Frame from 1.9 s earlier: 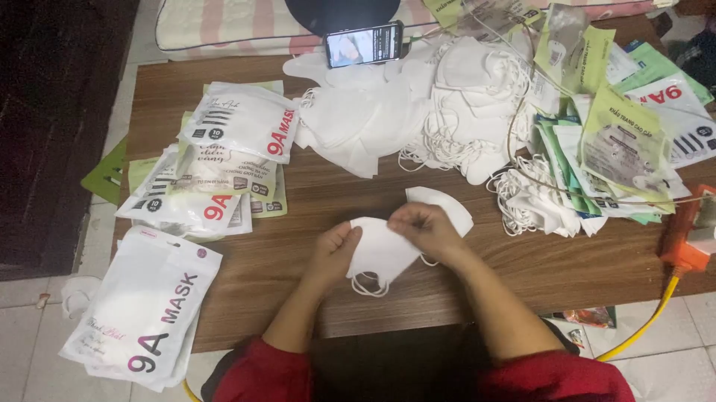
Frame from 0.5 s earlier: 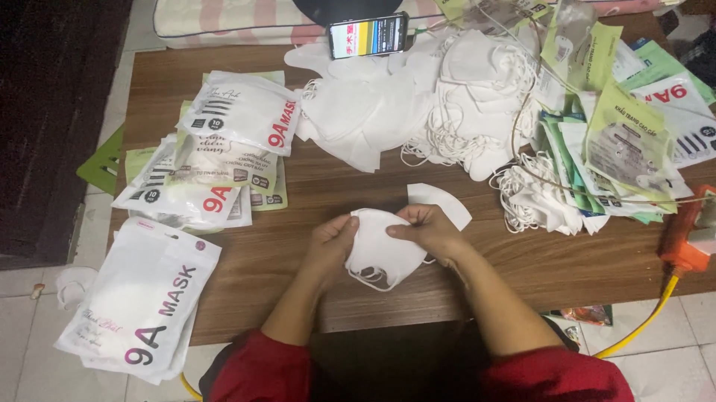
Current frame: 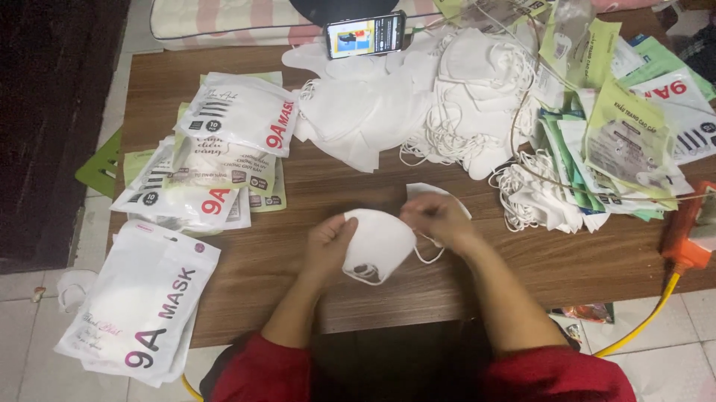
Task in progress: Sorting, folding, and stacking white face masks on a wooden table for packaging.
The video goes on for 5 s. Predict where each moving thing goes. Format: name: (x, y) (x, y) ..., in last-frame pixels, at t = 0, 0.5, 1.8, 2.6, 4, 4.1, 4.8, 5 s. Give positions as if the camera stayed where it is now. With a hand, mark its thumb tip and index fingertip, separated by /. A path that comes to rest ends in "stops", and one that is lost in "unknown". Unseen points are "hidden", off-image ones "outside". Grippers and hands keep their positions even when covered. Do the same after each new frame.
stack of white face masks: (378, 242) (368, 237) (380, 248) (305, 204) (361, 236) (361, 238) (376, 244) (376, 245)
white face mask: (436, 199) (429, 217) (384, 244) hidden hidden hidden hidden hidden
small bunch of white face masks: hidden hidden hidden (409, 142) (424, 207) (421, 209) (444, 203) (444, 203)
left hand: (354, 221)/(359, 218) (347, 216)/(354, 213) (367, 227)/(371, 222) (281, 201)/(282, 188) (339, 220)/(342, 214) (339, 222)/(341, 215) (353, 221)/(360, 217) (353, 220)/(361, 215)
right hand: (403, 218)/(409, 208) (436, 207)/(441, 193) (381, 236)/(385, 230) (404, 151)/(418, 160) (430, 202)/(434, 175) (423, 209)/(426, 185) (387, 219)/(390, 213) (383, 219)/(388, 214)

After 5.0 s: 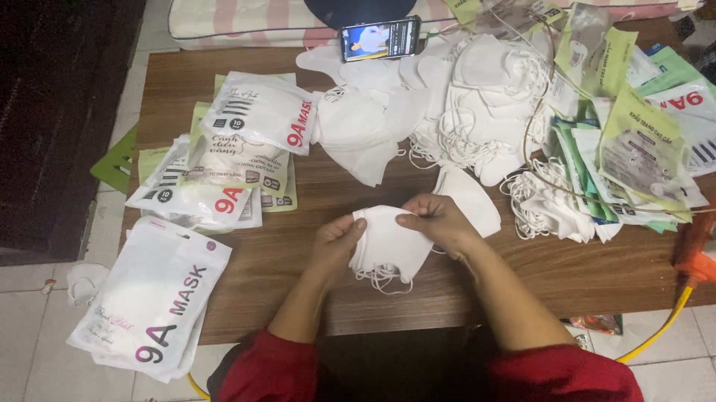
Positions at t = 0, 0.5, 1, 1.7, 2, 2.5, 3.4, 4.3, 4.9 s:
white face mask: hidden hidden hidden (458, 205) (456, 206) (455, 209) (455, 209) (393, 248) (393, 245)
right hand: (395, 220)/(399, 215) (392, 224)/(394, 219) (384, 228)/(397, 201) (471, 201)/(481, 184) (470, 204)/(474, 185) (468, 203)/(470, 188) (466, 208)/(466, 197) (392, 234)/(394, 225) (393, 229)/(398, 214)

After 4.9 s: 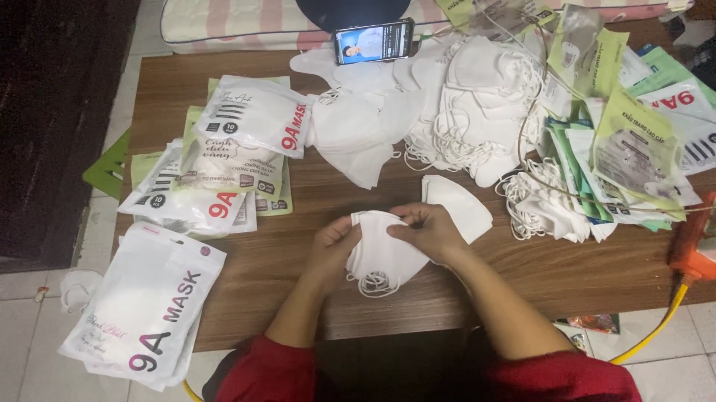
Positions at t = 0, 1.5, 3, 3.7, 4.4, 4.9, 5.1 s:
white face mask: hidden (445, 209) (454, 208) (393, 256) hidden hidden hidden
white face mask: hidden hidden hidden hidden (445, 209) (448, 211) (446, 225)
left hand: (364, 228)/(372, 221) (362, 235)/(365, 217) (359, 224)/(361, 216) (370, 232)/(372, 230) (359, 223)/(362, 225) (354, 222)/(356, 224) (355, 221)/(355, 222)
right hand: (389, 232)/(394, 216) (457, 208)/(463, 190) (467, 194)/(468, 187) (391, 233)/(391, 225) (456, 208)/(462, 190) (448, 211)/(454, 189) (449, 212)/(450, 199)

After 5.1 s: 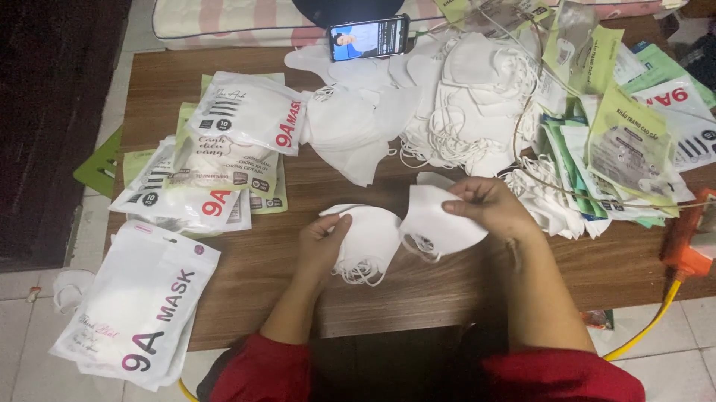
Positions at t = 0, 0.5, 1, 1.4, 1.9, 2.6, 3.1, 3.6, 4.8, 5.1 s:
stack of white face masks: (367, 238) (374, 245) (379, 248) (379, 246) (374, 238) (375, 241) (372, 240) (359, 239) (375, 240) (373, 237)
white face mask: (441, 221) (396, 246) (393, 250) (388, 247) hidden hidden hidden hidden hidden hidden
white face mask: hidden hidden hidden hidden (438, 206) (438, 207) (439, 205) (408, 236) (382, 238) hidden
left hand: (350, 218)/(350, 219) (363, 224)/(367, 227) (367, 228)/(371, 230) (364, 228)/(365, 228) (352, 220)/(354, 219) stops
right hand: (444, 208)/(445, 195) (395, 232)/(395, 224) (390, 235)/(389, 229) (391, 236)/(392, 225) (453, 205)/(460, 186) (453, 205)/(458, 189) (457, 193)/(455, 186) (415, 213)/(411, 204) (405, 208)/(407, 202) (448, 205)/(453, 187)

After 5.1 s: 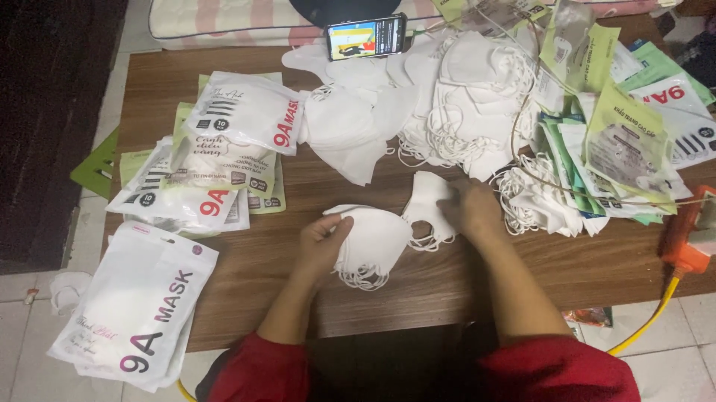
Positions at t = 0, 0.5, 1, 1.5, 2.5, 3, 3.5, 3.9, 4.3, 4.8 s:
white face mask: (431, 203) (433, 203) (396, 240) (389, 246) (387, 244) (385, 243) hidden hidden hidden hidden
white face mask: hidden hidden hidden hidden (430, 203) (430, 205) (430, 207) (393, 240) (385, 241) (382, 239)
right hand: (447, 205)/(452, 187) (441, 200)/(444, 189) (395, 230)/(398, 226) (389, 236)/(392, 232) (443, 207)/(452, 185) (439, 209)/(446, 183) (432, 196)/(433, 187) (393, 229)/(398, 225) (386, 231)/(389, 229) (390, 227)/(393, 219)

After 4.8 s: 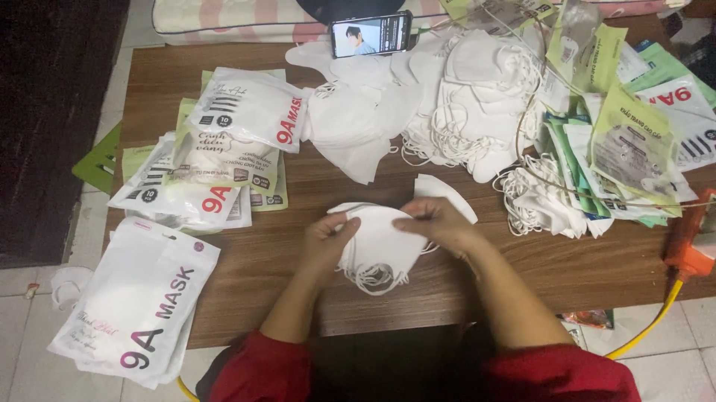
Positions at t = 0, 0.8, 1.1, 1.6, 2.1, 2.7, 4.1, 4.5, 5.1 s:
white face mask: hidden (433, 207) (434, 208) (446, 202) (397, 242) (393, 243) hidden hidden hidden
white face mask: hidden hidden hidden hidden (442, 185) (442, 185) (400, 227) (392, 230) (389, 233)
right hand: (394, 226)/(396, 218) (449, 206)/(455, 188) (448, 205)/(450, 194) (460, 186)/(459, 178) (401, 221)/(402, 216) (396, 226)/(397, 222) (415, 214)/(418, 213) (403, 221)/(405, 218) (391, 233)/(393, 204)

